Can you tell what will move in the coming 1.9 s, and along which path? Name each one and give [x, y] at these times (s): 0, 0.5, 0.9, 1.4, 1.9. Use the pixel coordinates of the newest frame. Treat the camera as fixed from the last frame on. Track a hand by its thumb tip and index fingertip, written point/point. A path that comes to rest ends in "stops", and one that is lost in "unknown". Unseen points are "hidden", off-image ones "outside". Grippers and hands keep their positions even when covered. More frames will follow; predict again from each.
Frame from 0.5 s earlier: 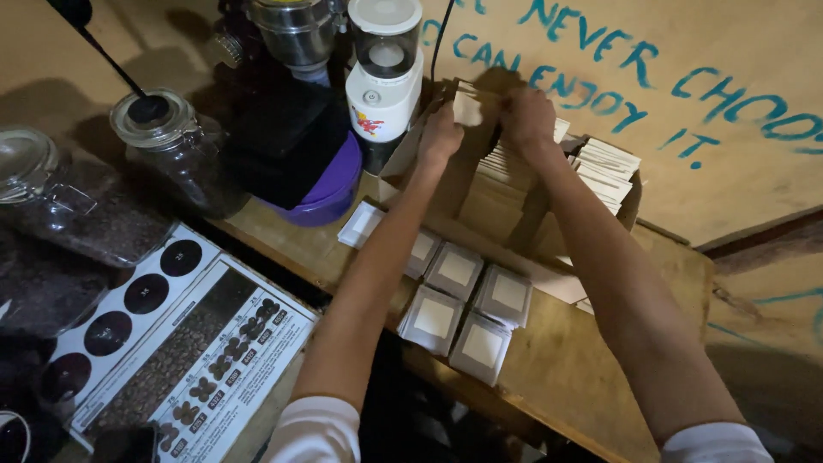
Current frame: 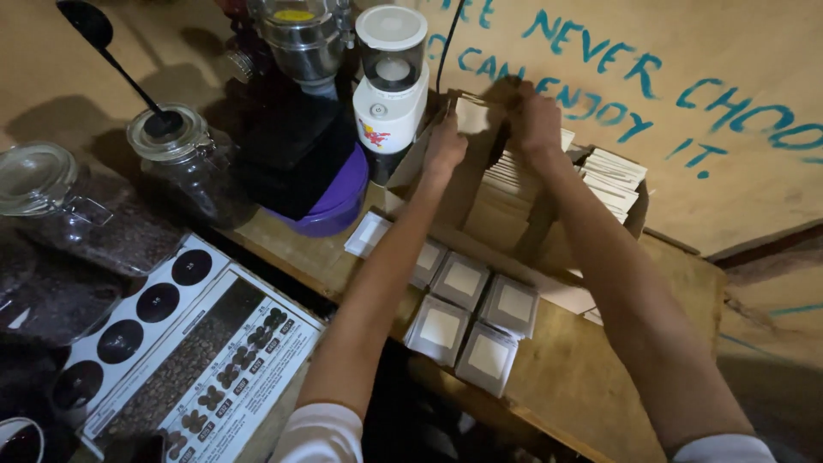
tan paper envelope: hidden [633, 297] [633, 297] [644, 302] [717, 294]
left hand: [453, 136]/[453, 106] [466, 138]/[463, 115] [478, 215]/[478, 186] [544, 309]/[546, 276] [610, 364]/[600, 322]
right hand: [520, 114]/[522, 93] [629, 150]/[634, 148] [696, 265]/[708, 271] [649, 304]/[686, 298] [755, 296]/[764, 287]

